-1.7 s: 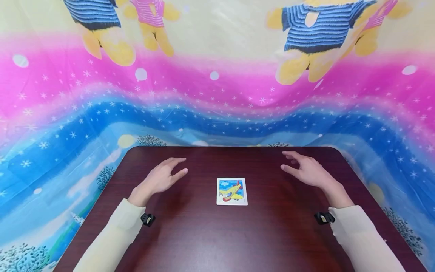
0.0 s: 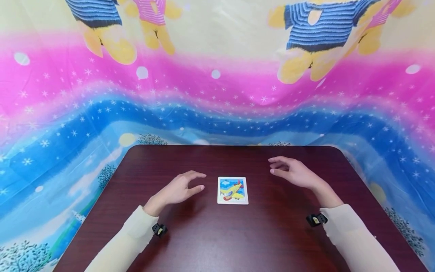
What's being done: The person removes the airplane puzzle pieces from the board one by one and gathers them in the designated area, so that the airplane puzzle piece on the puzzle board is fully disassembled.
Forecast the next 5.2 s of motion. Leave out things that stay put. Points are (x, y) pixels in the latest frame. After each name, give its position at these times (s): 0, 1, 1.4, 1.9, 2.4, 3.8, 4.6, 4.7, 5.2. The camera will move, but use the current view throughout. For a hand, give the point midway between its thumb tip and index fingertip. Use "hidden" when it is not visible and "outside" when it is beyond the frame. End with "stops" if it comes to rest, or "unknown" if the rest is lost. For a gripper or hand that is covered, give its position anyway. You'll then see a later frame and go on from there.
left hand: (207, 183) (217, 193) (220, 195) (224, 199) (226, 200) (228, 204) stops
right hand: (272, 166) (259, 172) (254, 174) (248, 175) (242, 177) (230, 179) (229, 178) stops

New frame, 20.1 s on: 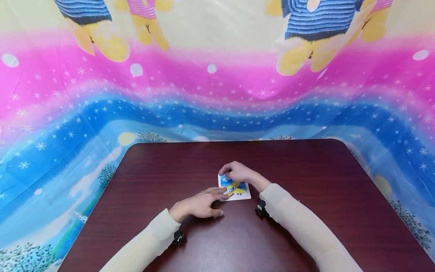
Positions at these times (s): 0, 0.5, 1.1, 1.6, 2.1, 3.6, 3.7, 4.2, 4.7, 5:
blue sky puzzle piece: (224, 179) (225, 179) (225, 179) (226, 178) (225, 178) (227, 177) (227, 177) (233, 176) (240, 175) (245, 174)
right hand: (225, 176) (226, 175) (226, 175) (226, 176) (226, 176) (229, 175) (230, 175) (236, 174) (243, 172) (249, 171)

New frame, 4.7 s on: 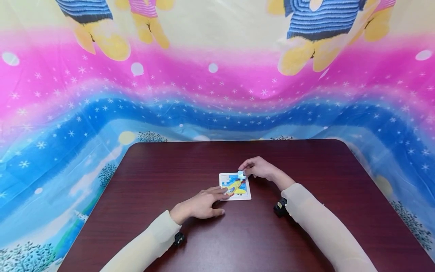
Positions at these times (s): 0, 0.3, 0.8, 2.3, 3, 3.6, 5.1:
blue sky puzzle piece: (241, 175) (246, 174) (254, 174) (256, 175) (243, 176) (234, 177) (227, 178)
right hand: (244, 172) (249, 171) (257, 169) (256, 169) (244, 173) (236, 175) (228, 178)

